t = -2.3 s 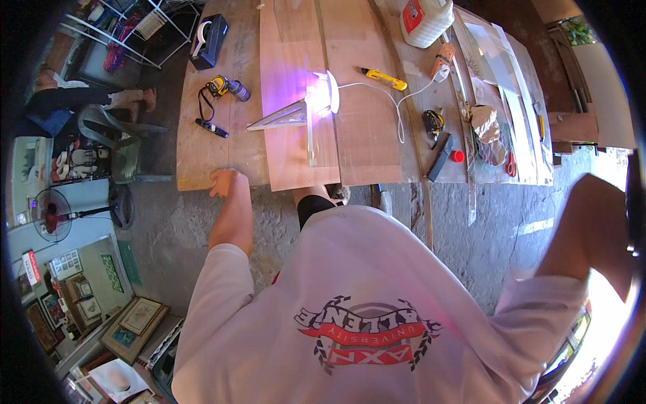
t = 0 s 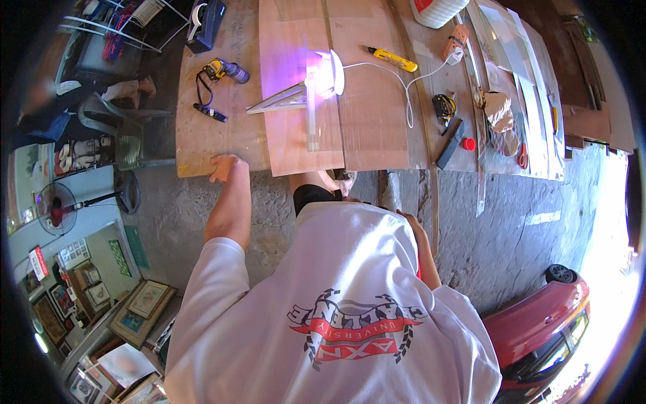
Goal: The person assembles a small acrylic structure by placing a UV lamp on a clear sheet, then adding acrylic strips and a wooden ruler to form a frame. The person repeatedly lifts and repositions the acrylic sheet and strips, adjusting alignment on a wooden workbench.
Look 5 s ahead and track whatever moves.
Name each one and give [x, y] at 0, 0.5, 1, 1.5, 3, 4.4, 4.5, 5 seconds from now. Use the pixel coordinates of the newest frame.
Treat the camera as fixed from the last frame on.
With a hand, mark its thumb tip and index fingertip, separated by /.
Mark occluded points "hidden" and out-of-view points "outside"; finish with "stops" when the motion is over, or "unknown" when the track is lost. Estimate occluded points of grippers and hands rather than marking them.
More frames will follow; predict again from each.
metal triangle square: [285, 99] [285, 99] [285, 99] [285, 99] [261, 105] [258, 102] [259, 102] [273, 105]
left hand: [214, 162]/[216, 176] [214, 163]/[216, 179] [213, 163]/[216, 177] [215, 164]/[204, 170] [307, 97]/[305, 92] [308, 96]/[305, 93] [307, 96]/[304, 94] [273, 98]/[272, 92]

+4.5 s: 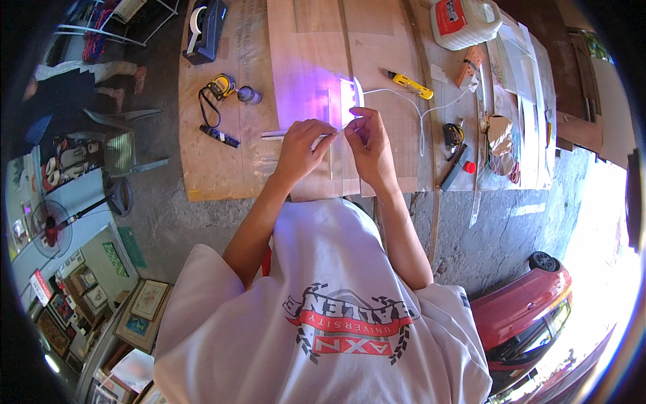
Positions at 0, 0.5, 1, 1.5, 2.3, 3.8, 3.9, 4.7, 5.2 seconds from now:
metal triangle square: [280, 134] [298, 141] [228, 168] stops
left hand: [334, 136]/[331, 133] [300, 137]/[300, 132] [194, 145]/[193, 146] [196, 147]/[193, 147] [315, 146]/[313, 143] [303, 152]/[304, 153] stops
right hand: [351, 130]/[354, 112] [381, 139]/[376, 130] [391, 149]/[386, 143] [402, 152]/[397, 147] [405, 164]/[401, 160] [402, 173]/[404, 163] [400, 171]/[402, 161] [349, 112]/[367, 97] [351, 115]/[362, 95]

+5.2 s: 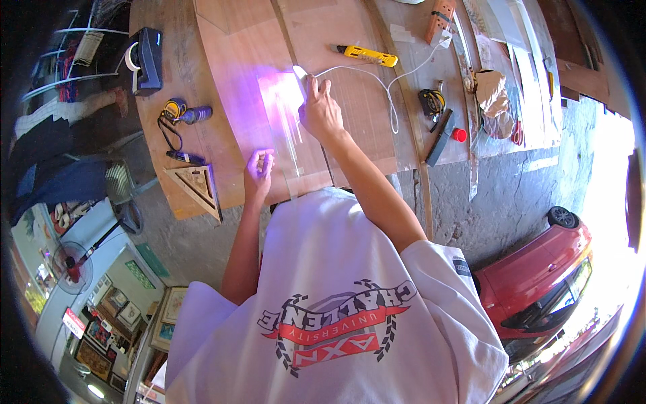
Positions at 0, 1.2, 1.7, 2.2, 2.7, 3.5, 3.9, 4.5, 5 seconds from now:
white UV lamp: [302, 84] [433, 132] [435, 147] [429, 159] stops
clear L-shaped panel assembly with tape tabs: [302, 133] [302, 133] [302, 133] [307, 122] [300, 119] [265, 105] [207, 191] [189, 280] [165, 287]
left hand: [269, 155]/[271, 153] [258, 158]/[260, 155] [267, 140]/[260, 133] [274, 134]/[266, 125] [280, 141]/[275, 137] [210, 168]/[203, 147] unknown
right hand: [306, 104]/[314, 79] [423, 142]/[434, 121] [408, 143]/[425, 127] [354, 98]/[356, 78] [321, 84]/[315, 63] [306, 54]/[314, 57] [353, 46]/[330, 57] [426, 199]/[359, 175] [359, 221]/[326, 181]

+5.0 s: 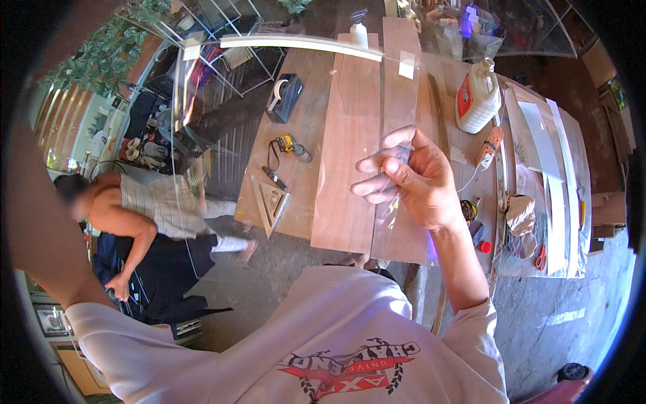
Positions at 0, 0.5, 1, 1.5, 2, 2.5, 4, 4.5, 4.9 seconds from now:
clear L-shaped panel assembly with tape tabs: [288, 146] [330, 139] [323, 156] [321, 163] [320, 167] [336, 170] [336, 164] [365, 186] [373, 183]
left hand: [220, 29]/[242, 10] [285, 135]/[315, 110] [255, 213]/[263, 214] [262, 213]/[264, 215] [270, 220]/[276, 221] [269, 169]/[275, 156] [275, 142]/[280, 134] [341, 160]/[344, 157] [354, 150]/[353, 150]
right hand: [389, 156]/[382, 141] [392, 166]/[385, 151] [398, 174]/[399, 164] [414, 172]/[413, 170] [413, 182]/[416, 177] [417, 188]/[416, 176] [394, 188]/[395, 177] [413, 197]/[417, 196] [407, 192]/[411, 196]

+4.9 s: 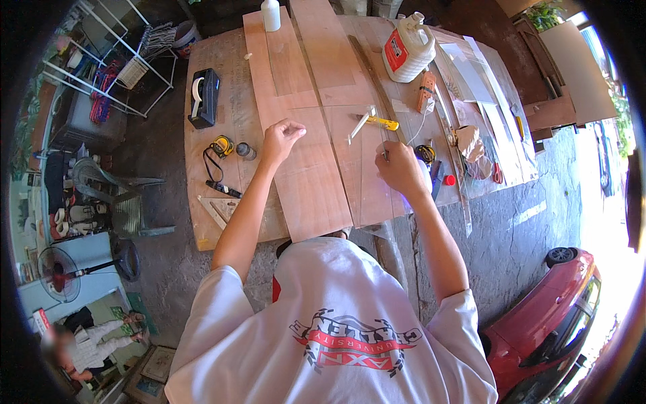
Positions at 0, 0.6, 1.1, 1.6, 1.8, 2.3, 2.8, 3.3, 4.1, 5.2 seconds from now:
clear L-shaped panel assembly with tape tabs: [338, 158] [341, 157] [357, 164] [361, 157] [360, 162] [357, 171] [376, 126] [361, 141] [413, 153] [383, 169]
left hand: [304, 130]/[302, 130] [302, 129]/[290, 118] [313, 178]/[304, 169] [378, 207]/[367, 186] [353, 197]/[343, 182] [305, 142]/[301, 139] [358, 57]/[357, 53] [451, 9]/[445, 3] outside unknown
right hand: [382, 156]/[385, 159] [376, 158]/[381, 160] [370, 167]/[378, 165] [379, 159]/[391, 147] [372, 169]/[383, 157] [377, 188]/[384, 181] [437, 173]/[432, 168] [459, 184]/[446, 173] [449, 180]/[432, 170] [436, 173]/[422, 160]

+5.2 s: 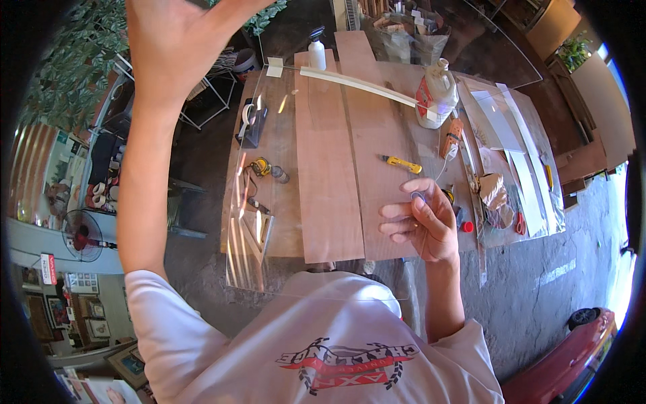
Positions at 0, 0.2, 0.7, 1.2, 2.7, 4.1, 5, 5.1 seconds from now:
clear L-shaped panel assembly with tape tabs: [328, 167] [327, 167] [320, 180] [318, 184] [334, 166] [342, 171] stops
clear panel assembly: [345, 103] [345, 103] [345, 103] [345, 103] [345, 103] [345, 104] [335, 75] [333, 57]
right hand: [419, 198]/[407, 186] [415, 195]/[404, 183] [379, 192]/[373, 187] [331, 203]/[331, 203] [382, 201]/[378, 204] [389, 127]/[395, 130] [389, 89]/[384, 85] [397, 73]/[392, 65]

